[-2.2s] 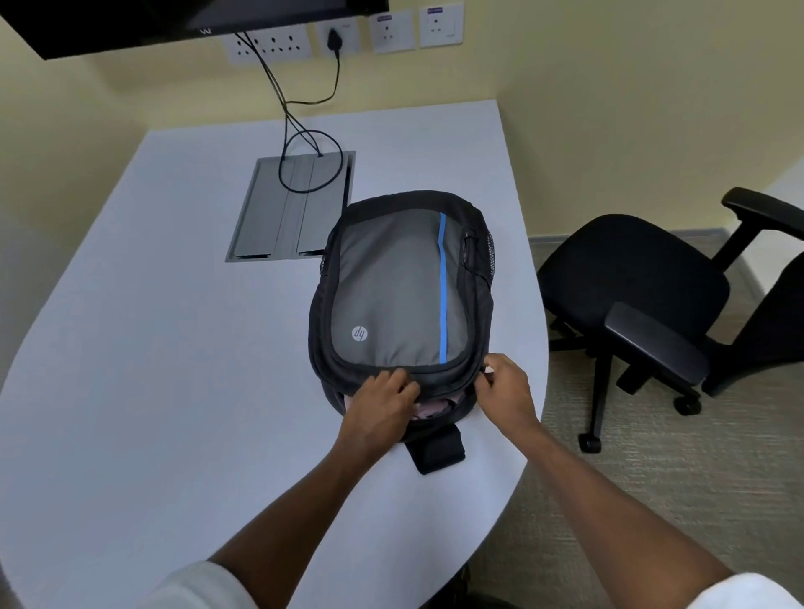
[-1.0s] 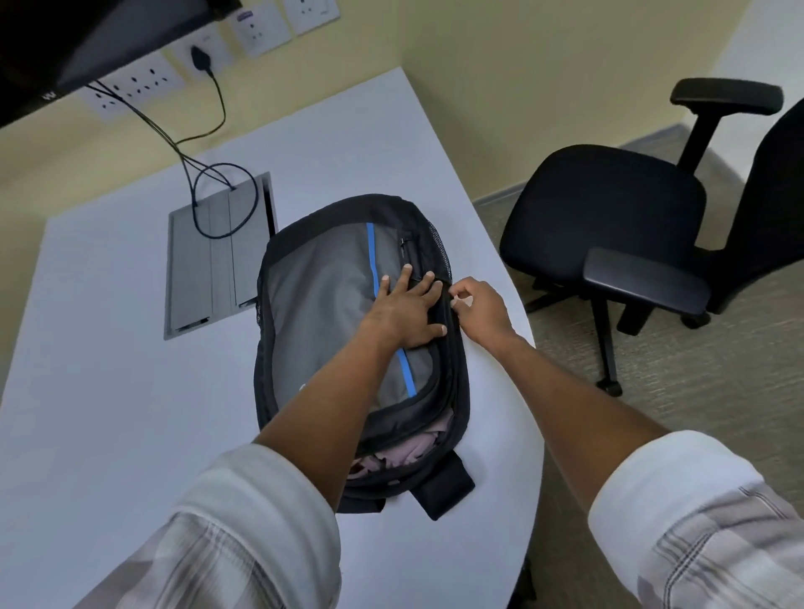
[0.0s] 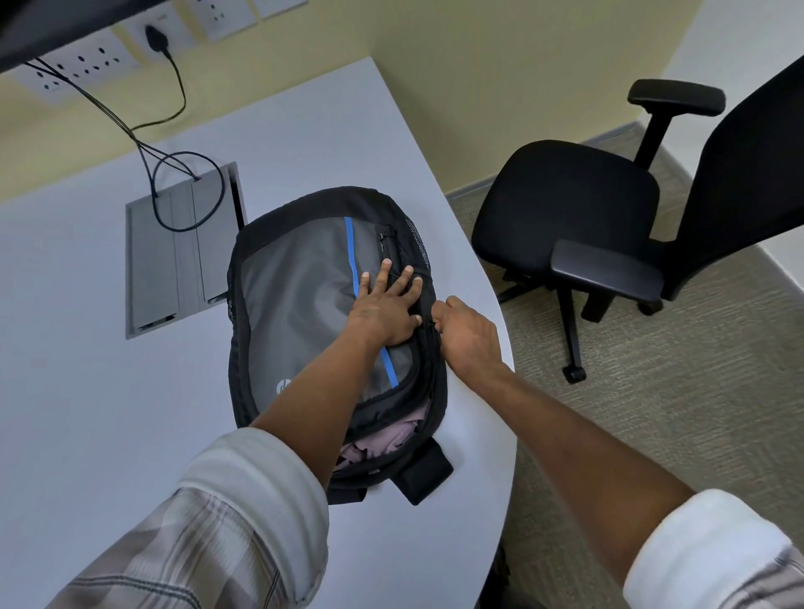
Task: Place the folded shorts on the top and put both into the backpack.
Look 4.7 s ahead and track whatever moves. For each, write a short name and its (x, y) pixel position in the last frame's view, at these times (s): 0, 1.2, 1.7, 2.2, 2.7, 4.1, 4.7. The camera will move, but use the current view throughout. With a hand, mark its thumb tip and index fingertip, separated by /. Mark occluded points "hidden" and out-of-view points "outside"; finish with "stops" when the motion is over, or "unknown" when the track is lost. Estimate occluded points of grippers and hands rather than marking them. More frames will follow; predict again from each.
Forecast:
grey and black HP backpack with blue stripe: (337, 329) (325, 342) (324, 349) (325, 353) (327, 353) (341, 355) (335, 359)
left hand: (419, 313)/(417, 275) (406, 445)/(410, 462) (419, 442)/(425, 454) (413, 436)/(413, 441) (410, 435)/(410, 441) (333, 476)/(334, 488) (332, 482)/(330, 501)
right hand: (450, 330)/(444, 329) (436, 422)/(432, 428) (439, 425)/(429, 434) (419, 407)/(427, 428) (412, 407)/(412, 426) (461, 371)/(463, 385) (373, 470)/(368, 458)

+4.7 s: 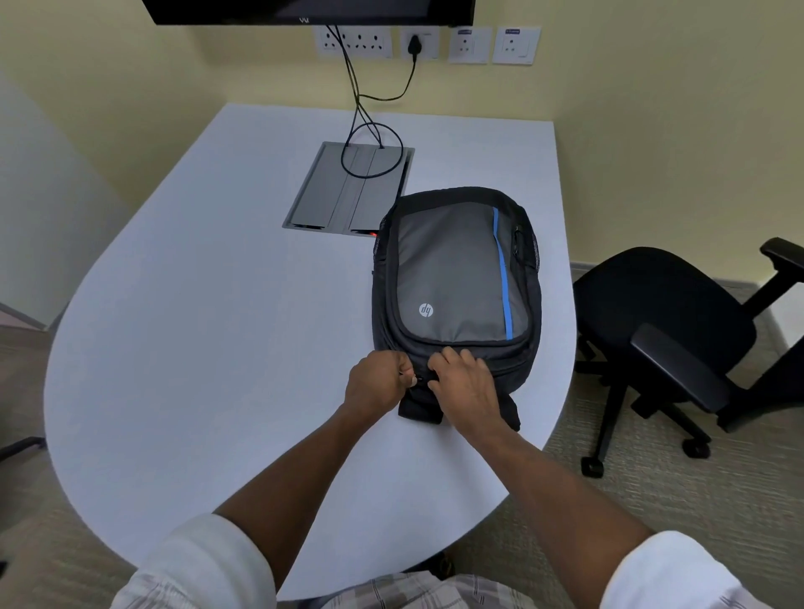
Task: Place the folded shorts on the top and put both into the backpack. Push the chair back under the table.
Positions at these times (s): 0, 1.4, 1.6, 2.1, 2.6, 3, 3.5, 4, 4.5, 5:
grey and black HP backpack with blue stripe: (456, 294) (444, 288) (443, 287) (443, 287) (445, 290) (468, 298) (475, 296) (476, 264) (482, 236) (493, 192)
left hand: (407, 376)/(403, 385) (353, 290)/(356, 290) (353, 279)/(354, 277) (360, 287)/(361, 280) (394, 326)/(383, 303) (445, 346)/(411, 304) (449, 353)/(418, 299) (441, 319)/(422, 269) (448, 284)/(433, 238) (459, 239)/(447, 197)
right hand: (435, 390)/(438, 377) (456, 390)/(451, 388) (458, 390)/(452, 388) (457, 399)/(453, 393) (467, 389)/(465, 371) (514, 374)/(518, 337) (503, 357)/(511, 299) (493, 326)/(503, 281) (496, 292)/(506, 253) (503, 243)/(511, 212)

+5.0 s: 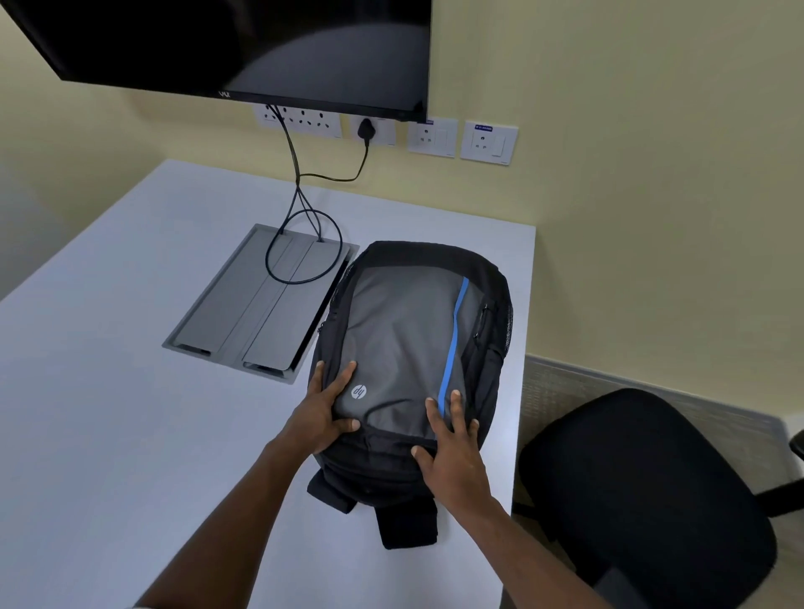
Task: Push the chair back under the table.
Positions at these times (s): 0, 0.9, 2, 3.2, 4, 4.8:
grey and black HP backpack with blue stripe: (410, 367) (435, 273) (434, 263) stops
black office chair with armrests: (666, 515) (666, 515) (666, 515) (666, 515) (714, 562) (701, 552)
left hand: (359, 422)/(352, 360) (400, 312)/(391, 268) (422, 398)/(395, 358) outside outside outside
right hand: (414, 444)/(433, 395) (446, 324)/(456, 288) (490, 403)/(500, 361) outside outside outside

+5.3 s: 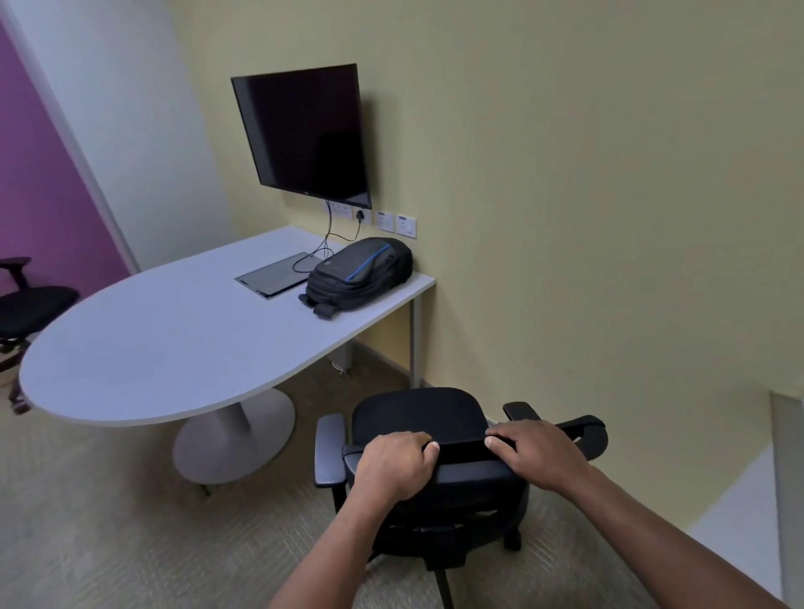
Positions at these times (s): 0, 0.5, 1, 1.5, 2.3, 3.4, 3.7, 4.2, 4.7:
black office chair with armrests: (440, 480) (440, 469) (453, 445) (442, 396) (411, 348) (406, 312) (393, 303) (380, 294) (382, 294)
left hand: (434, 438)/(424, 455) (440, 428)/(426, 444) (443, 406)/(428, 427) (434, 366)/(423, 384) (403, 321)/(397, 335) (376, 284)/(373, 297) (361, 278)/(357, 293) (353, 273)/(353, 283) (352, 269)/(353, 279)
right hand: (486, 436)/(488, 441) (488, 423)/(488, 426) (489, 397)/(487, 403) (474, 356)/(474, 364) (436, 311)/(437, 318) (402, 275)/(401, 283) (389, 268)/(388, 274) (377, 261)/(376, 267) (377, 259)/(376, 268)

